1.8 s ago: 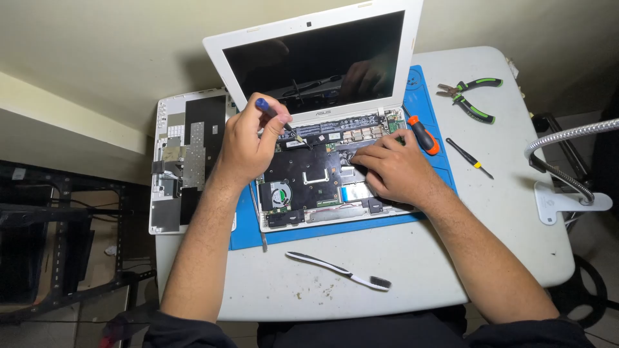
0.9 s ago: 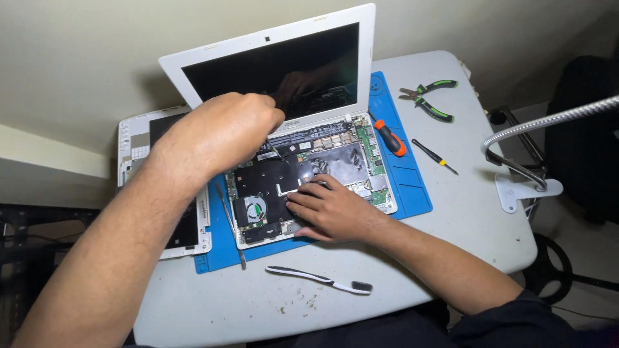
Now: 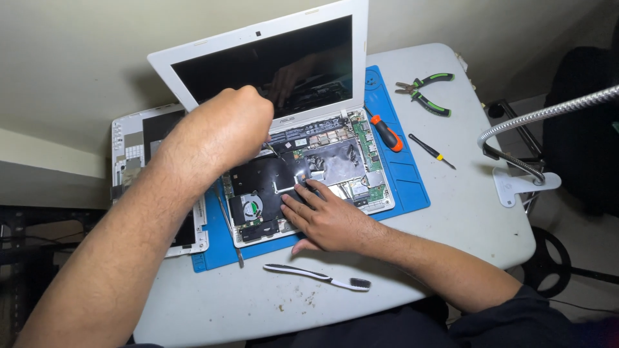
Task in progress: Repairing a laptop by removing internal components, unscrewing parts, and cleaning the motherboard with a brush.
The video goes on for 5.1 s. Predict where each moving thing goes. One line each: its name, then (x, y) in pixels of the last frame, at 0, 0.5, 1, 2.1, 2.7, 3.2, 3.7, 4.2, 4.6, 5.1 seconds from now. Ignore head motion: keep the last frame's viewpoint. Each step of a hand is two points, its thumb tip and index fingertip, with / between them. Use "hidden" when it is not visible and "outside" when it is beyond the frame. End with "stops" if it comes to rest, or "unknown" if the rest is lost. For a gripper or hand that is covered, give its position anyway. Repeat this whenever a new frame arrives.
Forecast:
long screwdriver with yellow tape on shaft: (268, 146) (266, 145) (266, 149) (269, 150) (235, 133) (214, 153) (206, 149) (246, 148) (220, 121) (219, 127)
black plastic insulating sheet: (268, 183) (268, 183) (268, 183) (268, 183) (268, 183) (266, 179) (266, 180) (271, 166) (265, 138) (272, 168)
left hand: (259, 134)/(257, 136) (260, 136)/(255, 128) (264, 120)/(261, 123) (253, 133)/(252, 132) (213, 133)/(209, 136) (197, 173)/(199, 171) (190, 175)/(189, 172) (261, 203)/(232, 185) (236, 155)/(219, 161) (230, 163)/(217, 170)
right hand: (289, 255)/(282, 206) (291, 249)/(283, 206) (291, 249)/(284, 208) (293, 244)/(283, 208) (298, 220)/(291, 197) (288, 211)/(285, 182) (292, 180)/(280, 172) (298, 162)/(301, 146) (296, 154)/(298, 125) (286, 182)/(284, 150)

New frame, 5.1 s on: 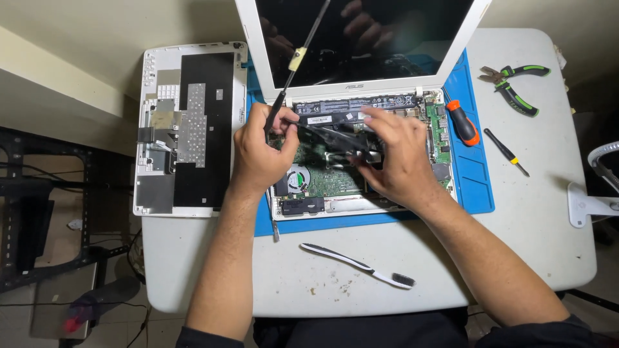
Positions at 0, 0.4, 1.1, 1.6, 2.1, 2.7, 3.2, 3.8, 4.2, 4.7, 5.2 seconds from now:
long screwdriver with yellow tape on shaft: (289, 78) (261, 68) (243, 76) (249, 78) (252, 78) (259, 82) (260, 83) (288, 74) (276, 71) stops
black plastic insulating sheet: (334, 138) (345, 111) (347, 107) (348, 106) (347, 105) (342, 108) (342, 107) (322, 112) (315, 110) stops
left hand: (291, 124)/(278, 130) (279, 116)/(267, 119) (247, 118)/(236, 128) (253, 118)/(243, 126) (257, 120)/(244, 127) (263, 124)/(251, 131) (274, 126)/(259, 131) (314, 127)/(288, 129) (311, 126)/(288, 124) stops
right hand: (347, 157)/(365, 120) (367, 135)/(378, 120) (369, 128)/(381, 111) (384, 127)/(392, 112) (386, 119)/(389, 109) (389, 118)/(386, 109) (385, 116)/(385, 110) (389, 124)/(388, 115) (392, 144)/(384, 135) (388, 157)/(375, 154) (382, 168)/(381, 175)

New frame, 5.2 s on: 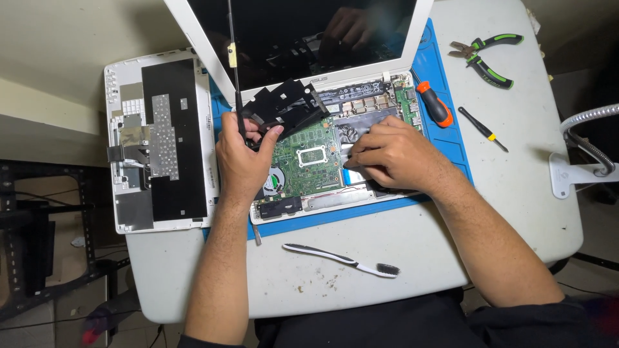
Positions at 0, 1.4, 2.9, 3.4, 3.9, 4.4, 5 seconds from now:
long screwdriver with yellow tape on shaft: (236, 75) (225, 70) (206, 96) (219, 100) (226, 101) (260, 104) (230, 88)
black plastic insulating sheet: (284, 111) (287, 107) (289, 102) (290, 100) (290, 100) (289, 102) (288, 108)
left hand: (278, 126)/(251, 128) (267, 121)/(243, 124) (228, 150)/(206, 152) (233, 155)/(214, 152) (238, 153)/(215, 155) (270, 152)/(247, 149) (256, 131)/(236, 130)
right hand: (354, 163)/(354, 169) (350, 164)/(343, 165) (331, 146)/(312, 124) (331, 147)/(312, 123) (331, 148)/(311, 123) (339, 149)/(315, 127) (343, 150)/(316, 131)

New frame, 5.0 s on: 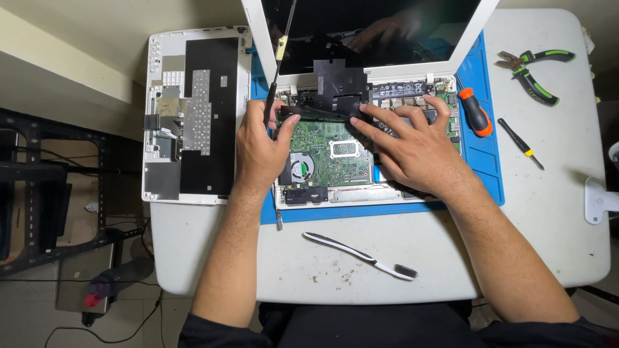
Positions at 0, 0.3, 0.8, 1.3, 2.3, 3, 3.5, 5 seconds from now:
black plastic insulating sheet: (331, 97) (336, 107) (337, 108) (337, 106) (333, 106) (332, 110) (332, 106) (334, 101)
right hand: (379, 145)/(355, 124) (390, 137)/(372, 138) (389, 141)/(373, 155) (393, 141)/(380, 159) (443, 141)/(425, 142) (448, 147)/(447, 138) (450, 142)/(435, 134) (404, 160)/(381, 154)

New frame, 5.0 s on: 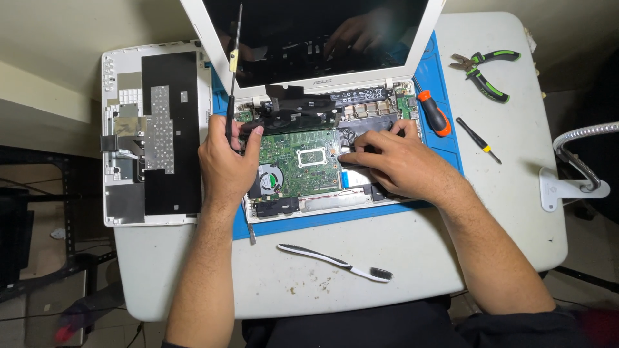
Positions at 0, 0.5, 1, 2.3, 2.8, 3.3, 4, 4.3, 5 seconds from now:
right hand: (369, 165)/(347, 160) (365, 165)/(347, 168) (364, 166)/(346, 169) (352, 165)/(325, 150) (351, 164)/(329, 151) (356, 169)/(352, 180) (359, 166)/(353, 183) (358, 165)/(354, 182) (377, 141)/(371, 153)

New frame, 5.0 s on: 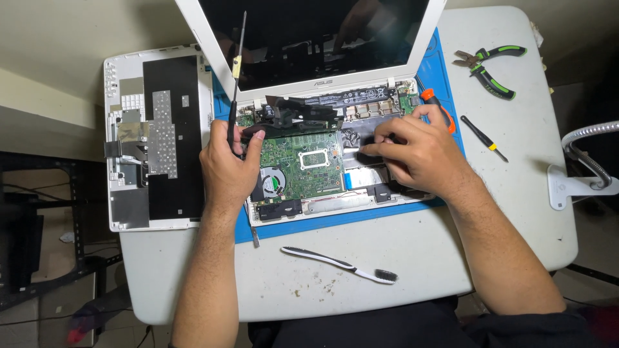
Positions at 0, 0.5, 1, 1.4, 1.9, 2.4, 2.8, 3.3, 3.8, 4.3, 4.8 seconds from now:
right hand: (379, 142)/(372, 154) (390, 137)/(374, 148) (374, 157)/(357, 156) (373, 160)/(355, 154) (358, 170)/(344, 149) (361, 160)/(346, 141) (417, 115)/(399, 93) (448, 97)/(428, 102) (445, 95)/(430, 117) (439, 94)/(425, 115) (439, 109)/(414, 115)

